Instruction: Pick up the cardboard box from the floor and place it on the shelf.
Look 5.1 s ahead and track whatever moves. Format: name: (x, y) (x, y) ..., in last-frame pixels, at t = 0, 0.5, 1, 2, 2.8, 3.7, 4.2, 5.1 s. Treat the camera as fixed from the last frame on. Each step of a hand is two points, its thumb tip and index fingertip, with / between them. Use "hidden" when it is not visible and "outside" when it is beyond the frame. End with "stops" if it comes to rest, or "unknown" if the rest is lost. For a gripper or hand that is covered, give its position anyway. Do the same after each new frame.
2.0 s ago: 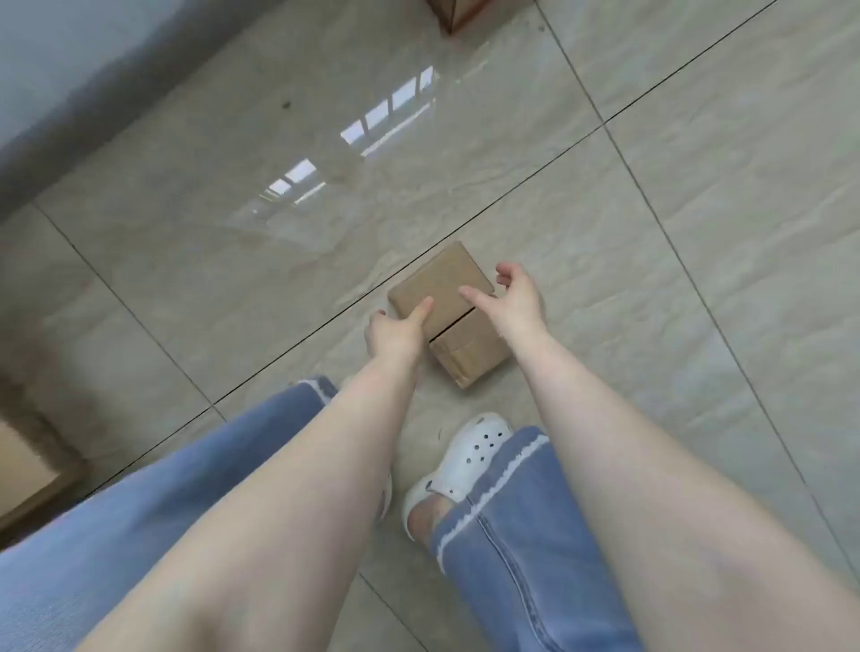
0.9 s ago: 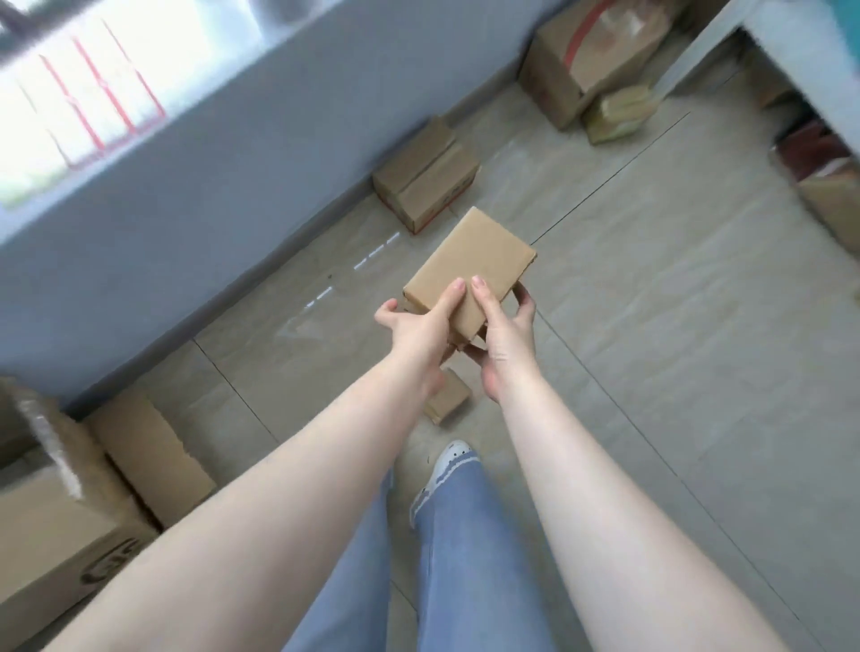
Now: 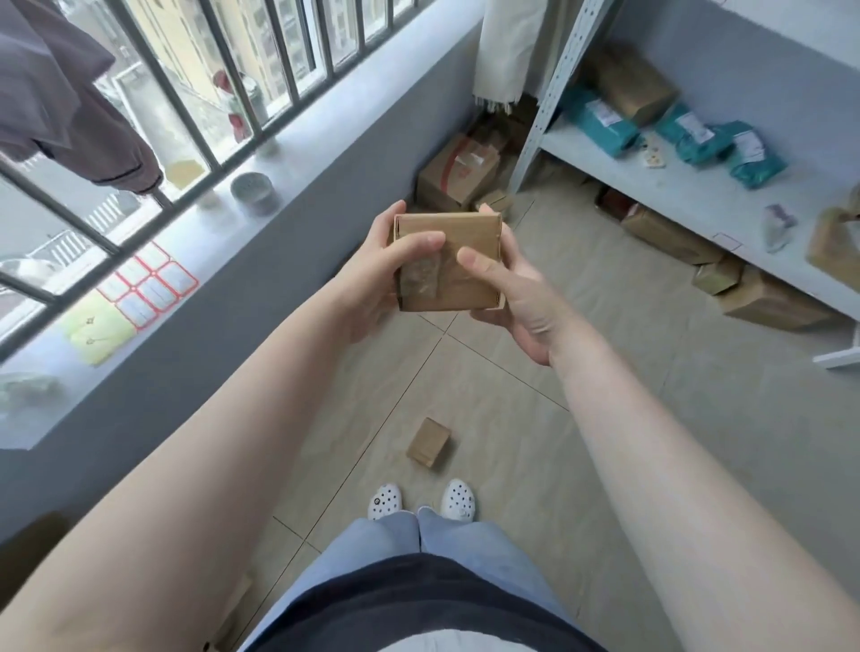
small cardboard box with China Post label: (447, 261) (464, 215) (472, 214) (475, 206) (462, 202) (648, 283) (820, 300) outside
left hand: (447, 242)/(419, 205) (465, 219)/(444, 188) (445, 150)/(472, 205) (487, 198)/(350, 155) (465, 206)/(457, 184) (644, 303)/(631, 278) (833, 317)/(799, 293) outside
right hand: (458, 252)/(478, 212) (474, 209)/(474, 198) (464, 229)/(504, 166) (505, 203)/(519, 200) (465, 215)/(502, 196) (652, 300)/(652, 290) (835, 310)/(814, 299) outside

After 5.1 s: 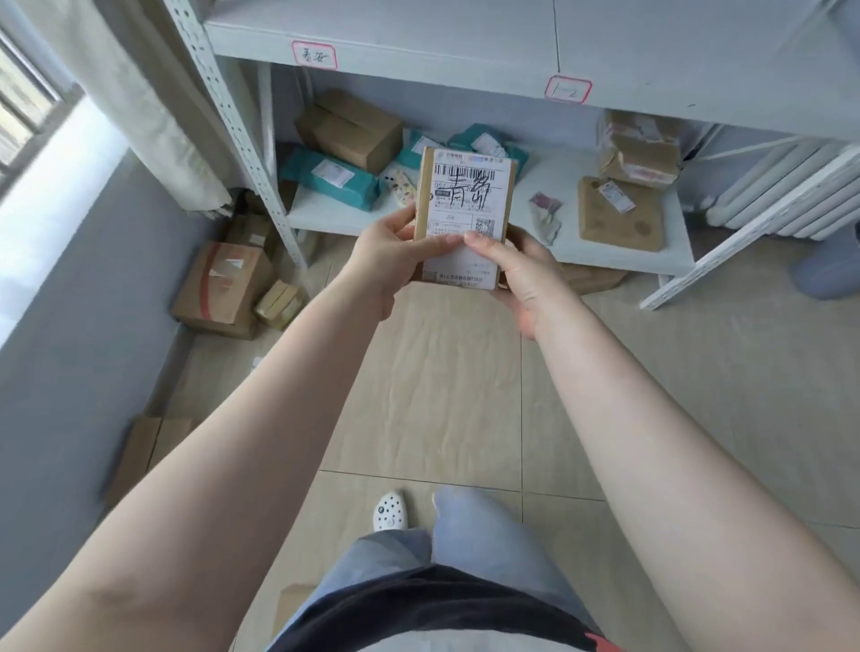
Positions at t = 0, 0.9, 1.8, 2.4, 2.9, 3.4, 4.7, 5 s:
small cardboard box with China Post label: (464, 218) (451, 26) outside outside outside outside outside outside
left hand: (458, 237)/(447, 211) (453, 38)/(437, 23) outside outside outside outside outside outside
right hand: (463, 238)/(473, 223) (452, 41)/(456, 36) outside outside outside outside outside outside

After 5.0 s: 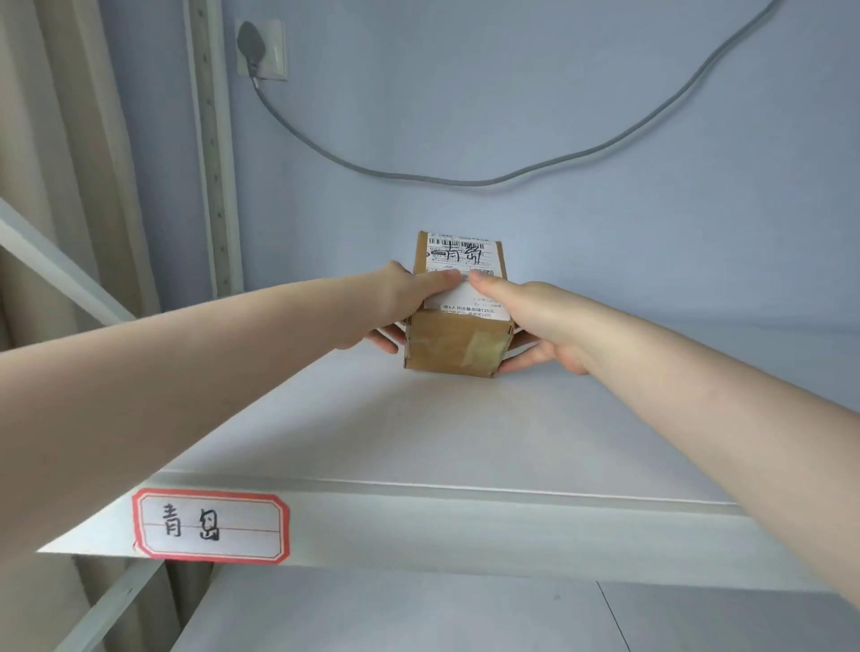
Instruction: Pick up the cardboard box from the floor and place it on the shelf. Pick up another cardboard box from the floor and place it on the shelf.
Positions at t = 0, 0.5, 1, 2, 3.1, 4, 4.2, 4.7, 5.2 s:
small cardboard box with China Post label: (458, 304) (462, 313) (459, 312) (456, 308) (455, 307) (452, 370) (452, 370) hidden hidden
left hand: (459, 270)/(436, 300) (467, 313)/(444, 306) (457, 311)/(425, 310) (451, 303)/(422, 303) (455, 305)/(418, 297) (218, 479)/(236, 452) outside unknown
right hand: (466, 274)/(460, 313) (462, 284)/(456, 309) (461, 309)/(469, 317) (459, 302)/(466, 312) (452, 302)/(482, 302) (376, 502)/(367, 508) outside unknown

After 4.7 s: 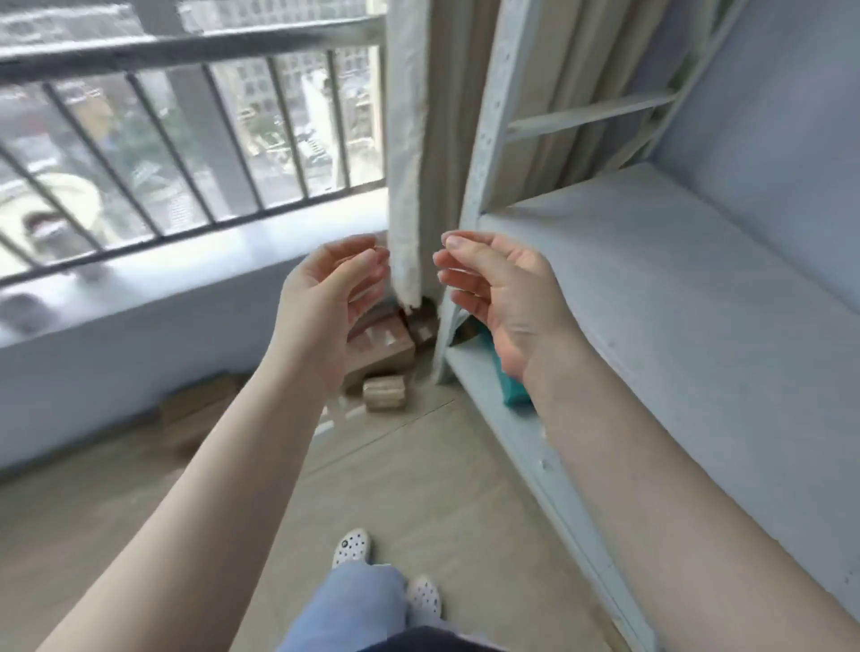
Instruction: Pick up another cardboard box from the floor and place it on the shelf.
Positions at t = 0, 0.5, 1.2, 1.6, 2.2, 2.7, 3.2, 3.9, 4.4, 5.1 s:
small cardboard box with scribbled number label: hidden (83, 649) (83, 649) (83, 649) (83, 649) (83, 649) (83, 649) (105, 637) outside outside
left hand: (373, 256)/(377, 240) outside outside outside outside outside outside (88, 634)/(85, 623) outside outside
right hand: (445, 241)/(443, 237) (54, 570)/(49, 568) outside outside outside outside outside (98, 638)/(97, 646) outside outside

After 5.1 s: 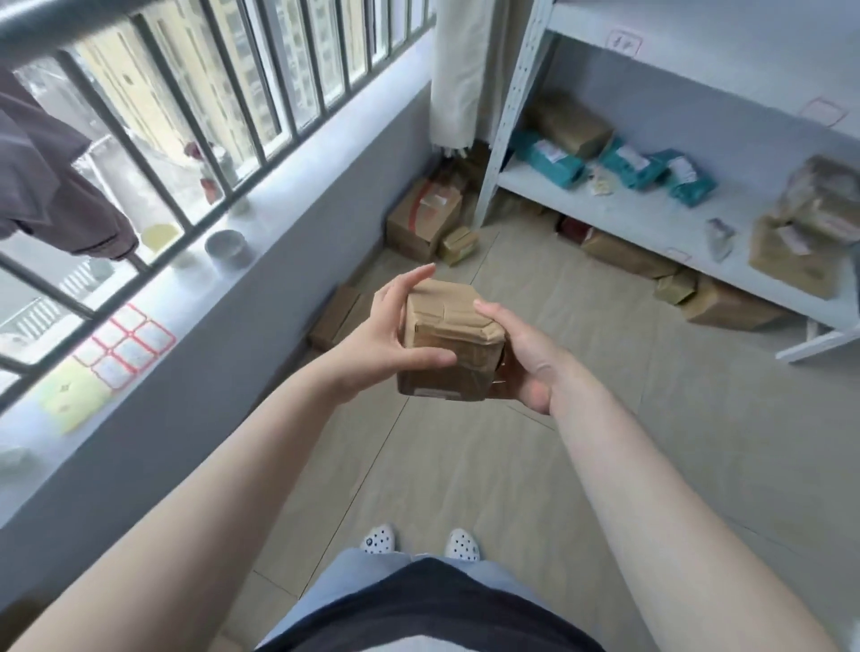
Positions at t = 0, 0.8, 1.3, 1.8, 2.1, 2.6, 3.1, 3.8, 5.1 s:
small cardboard box with scribbled number label: (450, 341) (441, 289) (419, 295) (431, 293) (431, 297) (437, 275) (436, 293) (470, 274) (646, 174)
left hand: (463, 355)/(442, 267) (431, 329)/(419, 252) (420, 259)/(421, 276) (421, 295)/(405, 271) (424, 286)/(416, 263) (430, 264)/(382, 255) (435, 280)/(404, 223) (457, 303)/(451, 257) (639, 184)/(635, 174)
right hand: (467, 300)/(448, 331) (460, 260)/(441, 275) (429, 281)/(441, 271) (449, 276)/(478, 260) (449, 280)/(449, 280) (455, 275)/(449, 274) (448, 302)/(476, 264) (472, 294)/(495, 272) (655, 178)/(658, 178)

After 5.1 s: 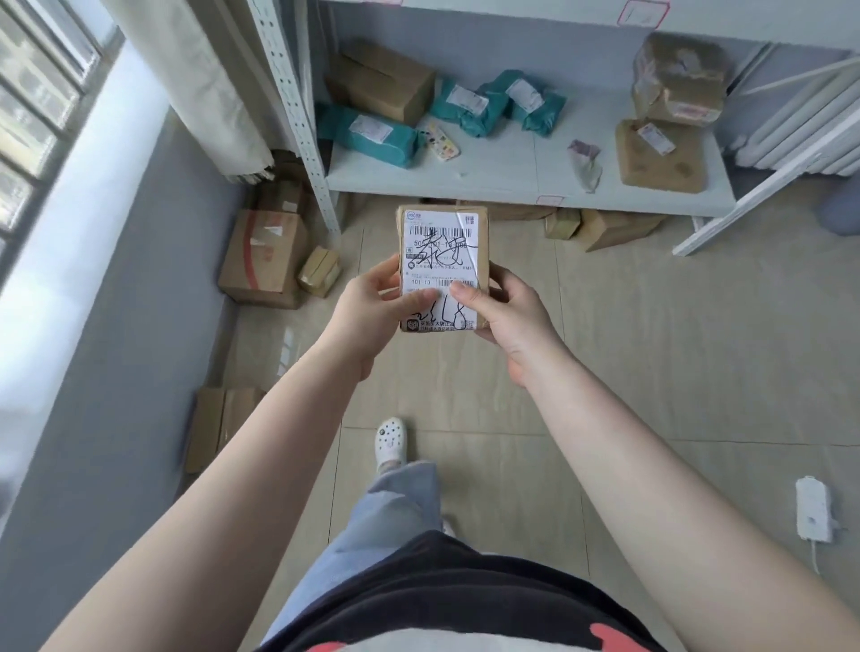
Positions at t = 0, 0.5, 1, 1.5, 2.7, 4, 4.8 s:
small cardboard box with scribbled number label: (442, 269) (467, 132) (477, 0) outside outside outside outside
left hand: (435, 296)/(429, 267) (456, 152)/(454, 130) (474, 15)/outside outside outside outside outside
right hand: (451, 286)/(462, 263) (472, 143)/(482, 131) (484, 7)/(489, 4) outside outside outside outside

